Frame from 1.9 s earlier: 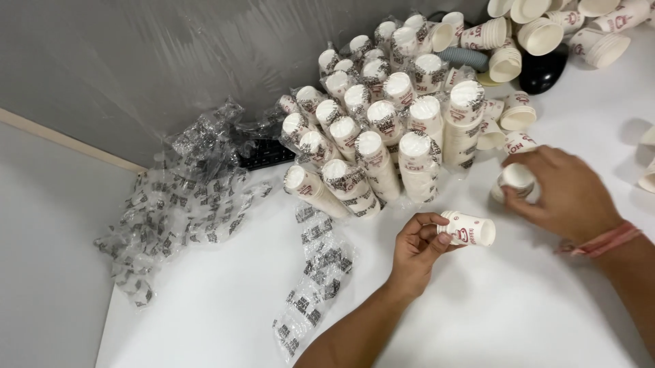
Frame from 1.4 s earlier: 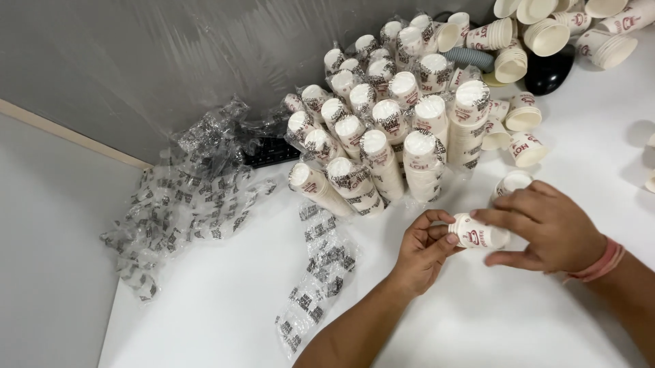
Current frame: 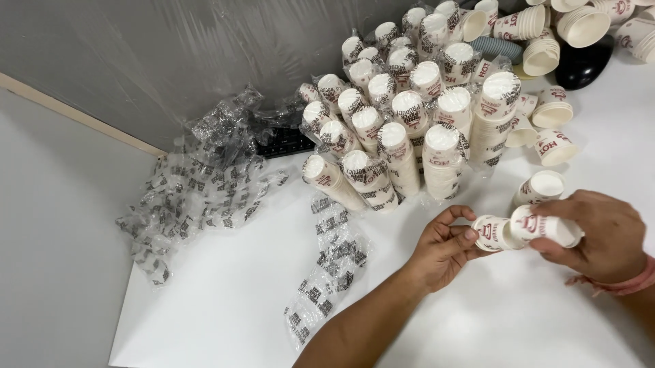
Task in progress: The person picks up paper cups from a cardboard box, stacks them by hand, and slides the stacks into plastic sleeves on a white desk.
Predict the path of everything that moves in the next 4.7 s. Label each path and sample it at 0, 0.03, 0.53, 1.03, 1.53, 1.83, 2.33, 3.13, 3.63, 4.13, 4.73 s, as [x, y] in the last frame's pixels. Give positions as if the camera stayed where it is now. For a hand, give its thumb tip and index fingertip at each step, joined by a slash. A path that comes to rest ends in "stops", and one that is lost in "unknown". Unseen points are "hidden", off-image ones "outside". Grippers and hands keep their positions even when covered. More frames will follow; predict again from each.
white paper cup with red print: [545, 227] [557, 223] [549, 188] [553, 187] [553, 187] [553, 187] hidden hidden hidden hidden hidden
white paper cup with red print: [496, 233] [500, 234] [499, 228] [548, 229] [517, 240] [585, 221] [553, 191] hidden hidden hidden hidden
white paper cup with red print: hidden hidden hidden hidden hidden [506, 236] [508, 231] [554, 193] [541, 193] stops
white paper cup with red print: hidden hidden outside outside outside outside hidden hidden hidden [620, 170] [514, 241]
left hand: [474, 232]/[476, 223] [474, 232]/[476, 220] [473, 226]/[475, 216] [474, 226]/[481, 210] [491, 246]/[481, 203] [487, 243]/[478, 196] [484, 238]/[482, 201] [491, 242]/[491, 209] [495, 244]/[495, 214] [500, 256]/[506, 226] [487, 252]/[492, 248]
right hand: [526, 250]/[537, 215] [536, 243]/[548, 207] [533, 213]/[552, 176] [523, 247]/[534, 212] [500, 256]/[507, 221] [576, 234]/[577, 200] [522, 204]/[546, 187] [527, 206]/[552, 174] [642, 136]/outside [617, 186]/[634, 132] [513, 268]/[504, 242]

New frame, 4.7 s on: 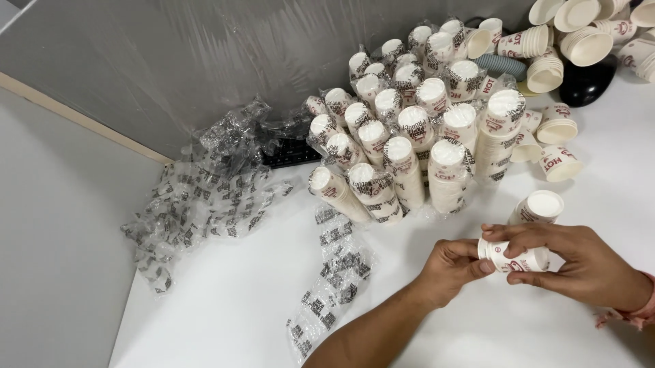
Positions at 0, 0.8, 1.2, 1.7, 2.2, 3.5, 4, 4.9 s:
white paper cup with red print: [517, 254] [528, 253] [572, 224] [546, 209] [548, 203] hidden hidden hidden
white paper cup with red print: hidden [487, 247] [504, 245] [511, 248] [503, 238] [543, 204] [543, 204] [537, 196]
white paper cup with red print: hidden hidden hidden hidden hidden [503, 238] [503, 237] [489, 233]
left hand: [490, 265]/[494, 260] [487, 253]/[501, 255] [481, 248]/[497, 251] [485, 249]/[501, 248] [479, 243]/[492, 240] [476, 238]/[488, 240] [476, 239]/[486, 241] [469, 234]/[481, 236]
right hand: [516, 281]/[507, 254] [524, 279]/[509, 243] [559, 251]/[556, 214] [529, 226]/[529, 189] [522, 268]/[528, 220] [530, 222]/[540, 179] [530, 225]/[540, 178] [532, 213]/[545, 173]

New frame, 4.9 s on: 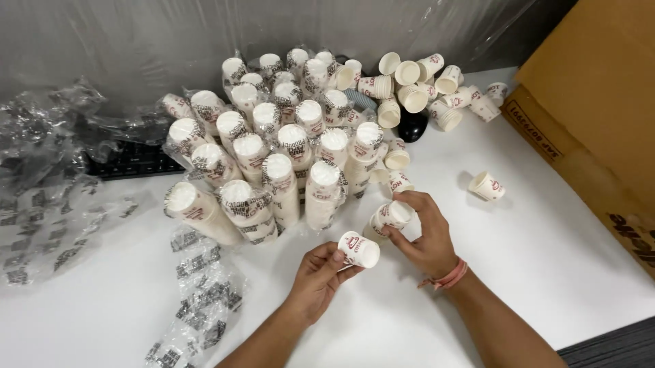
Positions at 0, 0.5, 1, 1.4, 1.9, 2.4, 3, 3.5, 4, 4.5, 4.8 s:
white paper cup with red print: [358, 249] [357, 246] [369, 256] [421, 217] [387, 222] [386, 216] [386, 216] [386, 216] hidden hidden hidden
white paper cup with red print: [487, 186] [487, 186] [487, 186] [487, 186] [487, 186] [473, 171] [379, 268] [435, 224] [396, 215] [394, 215] [389, 218]
left hand: [342, 252]/[352, 253] [338, 248]/[348, 249] [349, 256]/[362, 253] [347, 252]/[354, 233] [346, 252]/[354, 231] [352, 256]/[356, 234] [370, 291]/[369, 282] [352, 264]/[353, 266] [349, 256]/[356, 263] [349, 256]/[359, 259] [347, 256]/[356, 255]
right hand: [389, 229]/[398, 196] [379, 242]/[386, 199] [371, 272]/[374, 245] [420, 235]/[437, 200] [386, 231]/[386, 196] [468, 187]/[481, 158] [384, 290]/[380, 251] [427, 242]/[437, 211] [395, 226]/[394, 202] [381, 223]/[384, 202] [371, 235]/[372, 212]

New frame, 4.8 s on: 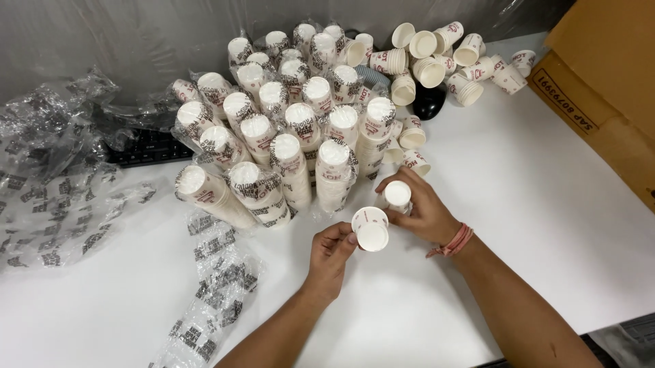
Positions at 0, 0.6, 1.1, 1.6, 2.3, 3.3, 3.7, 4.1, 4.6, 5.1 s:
upside-down stack of paper cups: [398, 202] [372, 233] [371, 236] [374, 230] [372, 234] [370, 237] [372, 237] [376, 238] [373, 236] [365, 228]
white paper cup with red print: [416, 163] [416, 163] [416, 163] [416, 163] [427, 168] [399, 198] [403, 227] [383, 232] [382, 228] [375, 212]
white paper cup with red print: [393, 152] [393, 152] [393, 152] [393, 152] [393, 152] [393, 152] [393, 152] [393, 152] [406, 150] [430, 140]
left hand: [356, 235]/[365, 233] [356, 231]/[362, 237] [357, 234]/[355, 246] [347, 228]/[347, 236] [387, 248]/[376, 215] [389, 255]/[377, 216] [392, 256]/[377, 214] [389, 258]/[376, 211] [387, 260]/[365, 193] [386, 247]/[372, 206]
right hand: [380, 213]/[381, 190] [367, 246]/[359, 214] [370, 253]/[357, 226] [369, 256]/[357, 226] [408, 179]/[416, 166] [395, 213]/[394, 184] [400, 240]/[404, 210] [408, 227]/[405, 190] [405, 149]/[400, 135] [439, 134]/[441, 125]

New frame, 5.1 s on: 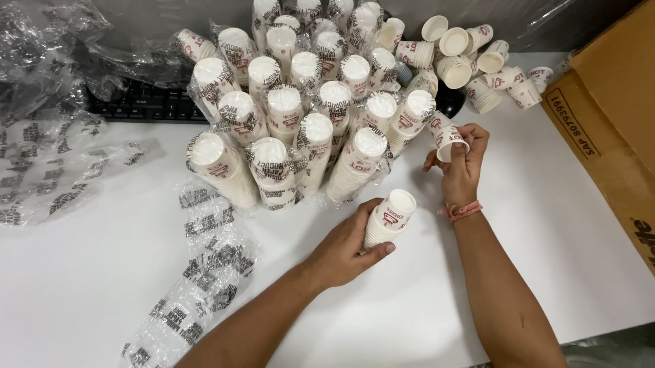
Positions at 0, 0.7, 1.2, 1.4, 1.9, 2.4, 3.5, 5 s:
upside-down stack of paper cups: [385, 225] [391, 231] [394, 239] [389, 240] [383, 235] hidden hidden [396, 225]
white paper cup with red print: [450, 144] [405, 218] [398, 230] [392, 230] [391, 227] hidden hidden hidden
white paper cup with red print: [438, 124] [438, 124] [442, 132] [442, 138] [439, 194] [381, 252] [379, 239] [425, 243]
left hand: [394, 246]/[383, 202] [396, 252]/[389, 209] [393, 257]/[384, 210] [397, 260]/[384, 205] [392, 253]/[387, 211] [379, 284]/[349, 219] [379, 269]/[354, 222] [335, 237]/[344, 219]
right hand: [459, 139]/[462, 131] [415, 229]/[415, 225] [431, 149]/[450, 123] [430, 148]/[448, 137] [434, 208]/[434, 166] [394, 285]/[392, 241] [384, 263]/[384, 224] [420, 261]/[436, 228]

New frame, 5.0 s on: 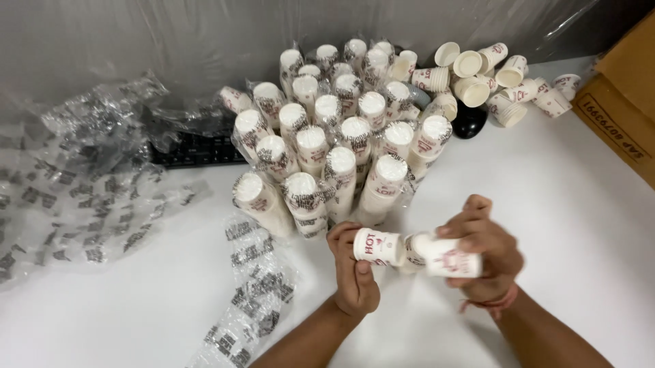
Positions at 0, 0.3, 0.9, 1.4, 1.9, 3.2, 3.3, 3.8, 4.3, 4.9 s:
upside-down stack of paper cups: [411, 256] [411, 256] [411, 256] [411, 256] [411, 256] [414, 246] [413, 247] [422, 242] [424, 248] [422, 243]
white paper cup with red print: [452, 258] [454, 238] [435, 237] [422, 235] hidden hidden hidden hidden hidden hidden
white paper cup with red print: [378, 246] [354, 232] [408, 253] [485, 237] [415, 239] [420, 244] hidden hidden hidden hidden
white paper cup with red print: hidden hidden hidden [389, 246] [373, 243] [451, 229] [443, 234] [426, 238] [425, 238] hidden
white paper cup with red print: hidden hidden hidden hidden hidden hidden hidden hidden [465, 145] [429, 238]
left hand: [367, 260]/[374, 241] [332, 245]/[347, 233] [386, 263]/[380, 264] [375, 254]/[372, 249] [365, 249]/[365, 239] [420, 271]/[408, 231] [420, 270]/[405, 235] [421, 266]/[407, 228] [418, 268]/[407, 228] [417, 268]/[408, 233]
right hand: [451, 276]/[462, 242] [452, 258]/[451, 225] [409, 279]/[414, 238] [488, 267]/[480, 225] [403, 256]/[405, 223] [436, 245]/[451, 215] [426, 249]/[439, 221] [446, 172]/[456, 155] [460, 146]/[473, 122] [437, 267]/[412, 222]

